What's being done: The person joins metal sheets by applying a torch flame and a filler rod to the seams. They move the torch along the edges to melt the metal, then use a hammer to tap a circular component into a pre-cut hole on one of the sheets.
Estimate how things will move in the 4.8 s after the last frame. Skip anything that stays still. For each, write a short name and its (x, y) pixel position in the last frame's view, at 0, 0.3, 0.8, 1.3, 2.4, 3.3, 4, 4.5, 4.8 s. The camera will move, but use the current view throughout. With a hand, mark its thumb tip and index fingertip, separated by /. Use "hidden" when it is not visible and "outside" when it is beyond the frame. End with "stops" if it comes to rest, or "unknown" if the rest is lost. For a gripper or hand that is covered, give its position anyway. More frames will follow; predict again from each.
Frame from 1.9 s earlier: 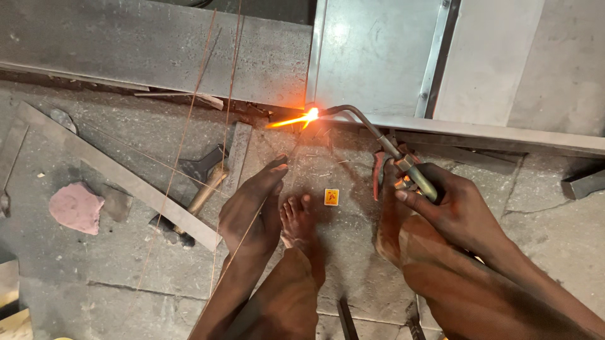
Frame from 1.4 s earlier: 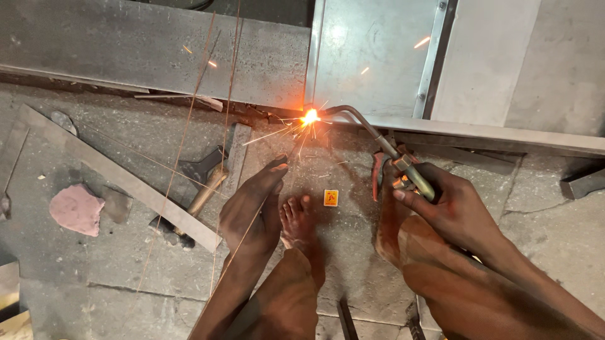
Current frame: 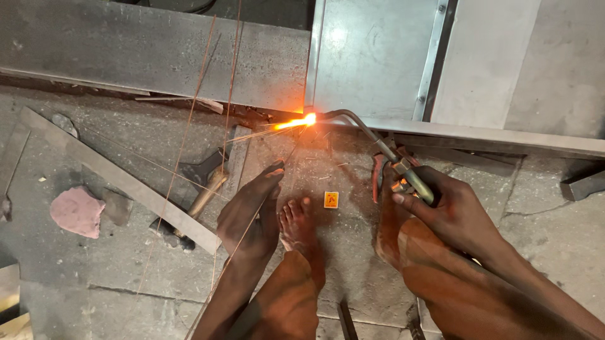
gas welding torch: (391, 157) (392, 157) (393, 158) (391, 152) (507, 157) (501, 260) (497, 253) (495, 257) (494, 259)
thin copper filler rod: (246, 232) (248, 233) (247, 235) (231, 222) outside hidden (342, 209) (331, 218) (330, 222)
left hand: (276, 181)/(276, 173) (279, 181)/(278, 174) (278, 182)/(277, 171) (245, 187)/(248, 174) outside (406, 81)/(402, 86) (377, 200)/(398, 189) stops
right hand: (397, 200)/(403, 178) (398, 200)/(403, 182) (397, 199)/(404, 177) (397, 194)/(399, 173) (496, 205)/(515, 210) (510, 300)/(529, 296) (493, 272)/(514, 273) (484, 275)/(505, 277) (480, 273)/(501, 274)

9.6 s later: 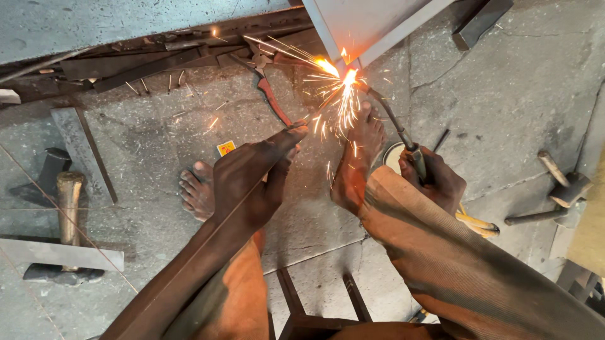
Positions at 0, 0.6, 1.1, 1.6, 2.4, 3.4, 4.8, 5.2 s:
left hand: (291, 151)/(299, 132) (292, 146)/(299, 130) (292, 146)/(300, 129) (291, 145)/(302, 127) (292, 141)/(302, 122) stops

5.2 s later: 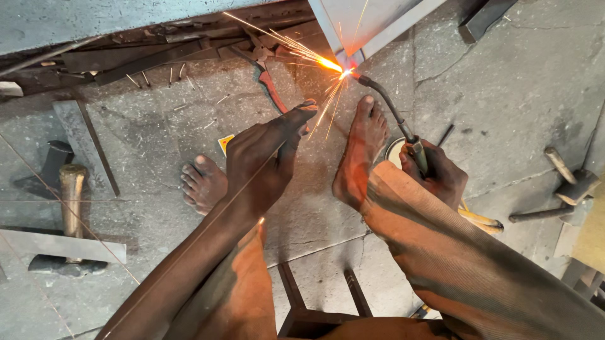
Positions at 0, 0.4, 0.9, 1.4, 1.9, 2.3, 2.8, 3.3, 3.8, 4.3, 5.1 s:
gas welding torch: (407, 132) (407, 131) (407, 131) (407, 130) (408, 129) (408, 128) (406, 129) (578, 31) outside (464, 84) (291, 19)
thin copper filler rod: (240, 191) (240, 191) (240, 192) (237, 195) (231, 200) (228, 200) (245, 113) (164, 97) outside hidden outside
rimmed sheet metal panel: (369, 21) (369, 21) (369, 21) (369, 21) (369, 21) (369, 21) (369, 21) outside outside outside outside
left hand: (300, 129)/(309, 110) (300, 129)/(310, 109) (300, 129)/(312, 109) (298, 126)/(309, 108) (294, 128)/(303, 109) (294, 128)/(295, 110) (266, 107)/(269, 101) unknown
right hand: (402, 153)/(413, 141) (403, 152)/(414, 141) (403, 154)/(413, 143) (403, 154)/(411, 143) (403, 154)/(416, 141) (403, 153)/(416, 140) (401, 153)/(413, 139) (553, 73)/(571, 48) (581, 84)/(574, 82) (461, 118)/(461, 104) (315, 77)/(324, 84)

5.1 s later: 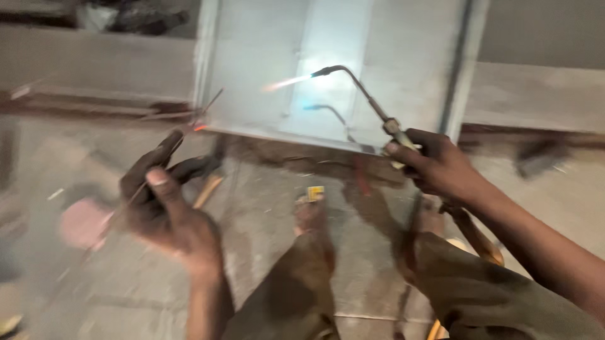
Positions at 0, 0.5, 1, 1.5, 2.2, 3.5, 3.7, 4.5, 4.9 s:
gas welding torch: (385, 119) (522, 218) (497, 221) (503, 222) (504, 224) (499, 219) (498, 220) stops
thin copper filler rod: (144, 185) (345, 125) (360, 130) (357, 133) (356, 133) (346, 127) (345, 127) (340, 125) (338, 124)
left hand: (156, 161)/(158, 143) (409, 143)/(413, 137) (407, 142)/(406, 137) (411, 142)/(410, 134) (413, 144)/(411, 138) stops
right hand: (392, 150)/(396, 160) (525, 251)/(529, 248) (506, 249)/(512, 246) (510, 250)/(515, 246) (508, 250)/(513, 242) (503, 249)/(504, 235) (503, 249)/(503, 237) stops

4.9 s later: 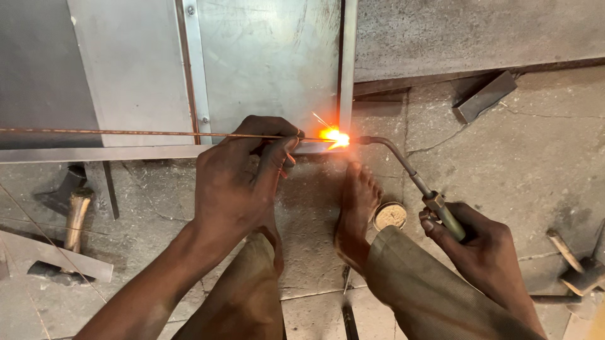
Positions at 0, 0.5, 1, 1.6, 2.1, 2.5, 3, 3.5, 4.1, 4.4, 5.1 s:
gas welding torch: (424, 190) (424, 189) (421, 186) (419, 187) (426, 185) (445, 173) (421, 179) (418, 176) (413, 174) (414, 174) (408, 174)
thin copper filler rod: (170, 133) (170, 128) (170, 129) (171, 130) (166, 141) (256, 227) (279, 251) (280, 246) (280, 244) stops
left hand: (290, 139)/(291, 130) (291, 138)/(293, 129) (291, 137)/(292, 128) (291, 138)/(292, 131) (285, 138)/(290, 128) (301, 191)/(304, 179) (305, 205)/(313, 193) (306, 199)/(314, 188) stops
right hand: (427, 224)/(430, 208) (426, 223)/(429, 205) (424, 222)/(427, 204) (423, 223)/(426, 204) (429, 218)/(434, 201) (444, 209)/(447, 194) (420, 215)/(430, 205) (419, 205)/(426, 188) (414, 204)/(421, 186) stops

